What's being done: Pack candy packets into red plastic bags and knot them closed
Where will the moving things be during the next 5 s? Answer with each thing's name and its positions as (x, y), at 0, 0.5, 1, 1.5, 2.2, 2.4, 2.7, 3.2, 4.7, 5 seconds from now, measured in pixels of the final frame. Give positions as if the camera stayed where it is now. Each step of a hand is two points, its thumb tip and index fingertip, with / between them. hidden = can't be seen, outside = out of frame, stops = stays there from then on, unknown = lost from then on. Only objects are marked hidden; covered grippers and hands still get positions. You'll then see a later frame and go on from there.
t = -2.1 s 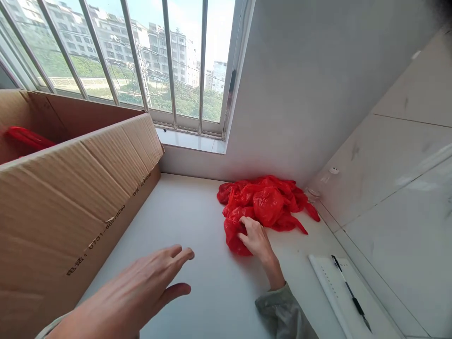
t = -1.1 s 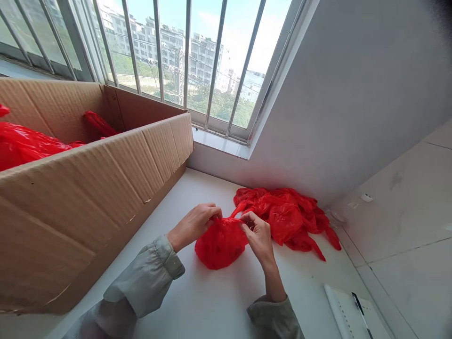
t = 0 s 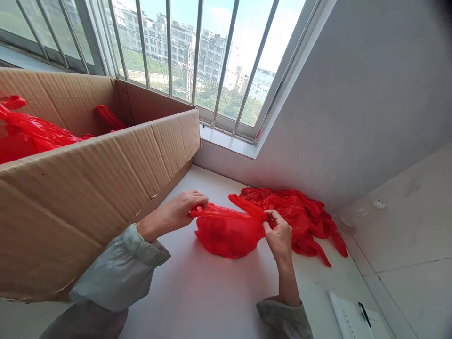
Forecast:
red plastic bag with candy packets: (228, 232) (224, 237) (232, 235) (230, 236) (231, 230) (230, 232) (219, 220) (232, 239) (250, 248) (237, 234)
left hand: (193, 208)/(196, 215) (192, 218)/(203, 232) (196, 235)/(200, 255) (197, 259)/(203, 273) (188, 242)/(198, 260) (186, 264)/(210, 259) (237, 273)/(251, 249) (211, 288)/(215, 280) (218, 233)/(217, 242) (196, 220)/(205, 223)
right hand: (265, 222)/(260, 216) (252, 217)/(251, 217) (288, 223)/(288, 204) (249, 233)/(240, 235) (265, 240)/(258, 215) (268, 240)/(256, 217) (259, 247)/(248, 216) (267, 245)/(263, 219) (267, 255)/(261, 249) (261, 251)/(256, 254)

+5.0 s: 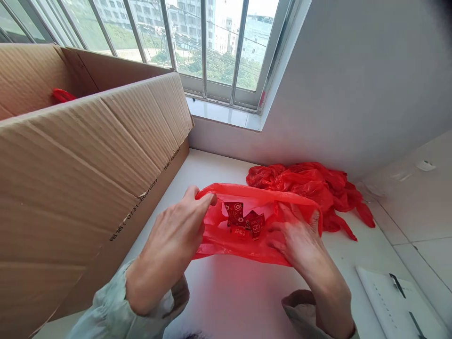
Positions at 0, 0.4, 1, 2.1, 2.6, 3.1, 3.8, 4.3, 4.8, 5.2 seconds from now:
red plastic bag with candy packets: (247, 224) (238, 232) (236, 224) (239, 225) (243, 224) (238, 224) (237, 225) (242, 227) (235, 225) (231, 232)
left hand: (194, 216)/(206, 219) (193, 225)/(214, 213) (194, 224)/(211, 222) (204, 221)/(219, 218) (210, 219)/(216, 220) (213, 218)/(219, 222) (199, 222)/(210, 231) (206, 225)/(219, 233) (205, 217)/(220, 223) (188, 241)/(197, 213)
right hand: (277, 237)/(271, 240) (272, 226)/(257, 227) (221, 212)/(222, 212) (234, 210)/(228, 212) (251, 213)/(245, 201) (238, 214)/(231, 212) (246, 217)/(239, 219) (228, 230)/(222, 231) (244, 222)/(229, 217) (262, 222)/(260, 216)

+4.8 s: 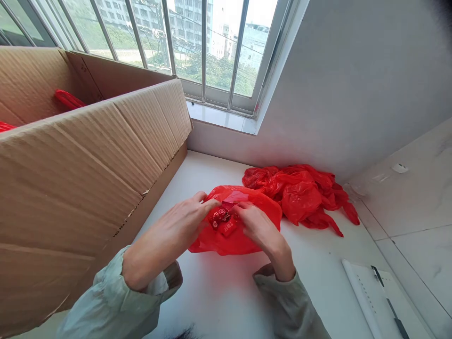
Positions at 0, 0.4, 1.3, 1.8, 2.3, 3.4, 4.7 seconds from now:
red plastic bag with candy packets: (233, 221) (229, 228) (244, 222) (242, 248) (248, 249) (236, 244) (239, 241)
left hand: (206, 213)/(220, 219) (189, 235)/(197, 210) (163, 179)/(135, 158) (202, 259)/(203, 164) (236, 256)/(258, 270) (246, 201)/(254, 238) (234, 212)/(234, 224)
right hand: (241, 219)/(227, 215) (257, 219)/(256, 213) (343, 200)/(358, 200) (321, 201)/(330, 203) (316, 193)/(324, 185) (263, 217)/(264, 218) (252, 206)/(246, 214)

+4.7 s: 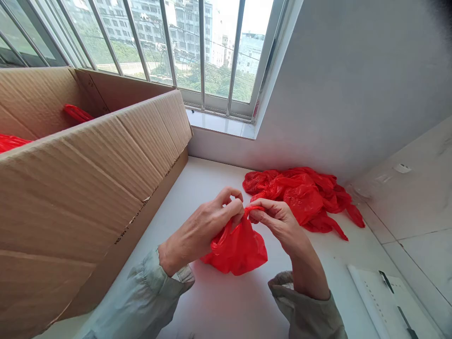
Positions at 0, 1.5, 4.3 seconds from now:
red plastic bag with candy packets: (237, 247) (247, 233) hidden
left hand: (233, 217)/(232, 229) (202, 223)/(198, 228) unknown
right hand: (249, 212)/(244, 219) (281, 210)/(282, 218) (265, 198)/(264, 183)

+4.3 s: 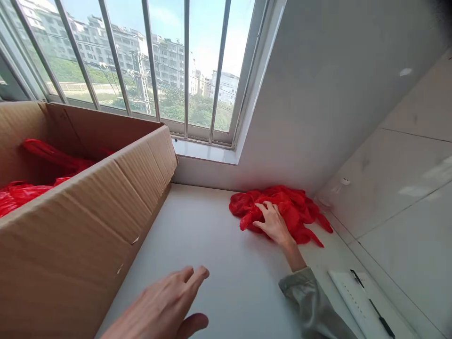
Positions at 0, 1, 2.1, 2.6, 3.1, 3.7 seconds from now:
red plastic bag with candy packets: (254, 218) (234, 274) (238, 257) (234, 268) (235, 257) (239, 241)
right hand: (257, 221)/(254, 206) (242, 256)/(233, 225) (255, 249)/(257, 250) (238, 260)/(242, 262) (263, 245)/(259, 237) (272, 214)/(269, 216)

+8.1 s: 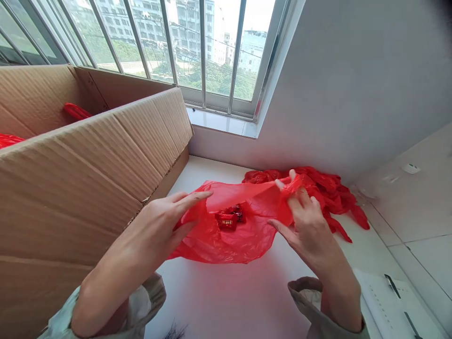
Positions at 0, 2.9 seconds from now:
red plastic bag with candy packets: (230, 224) (277, 222)
left hand: (195, 216)/(215, 201) (242, 219)/(243, 235)

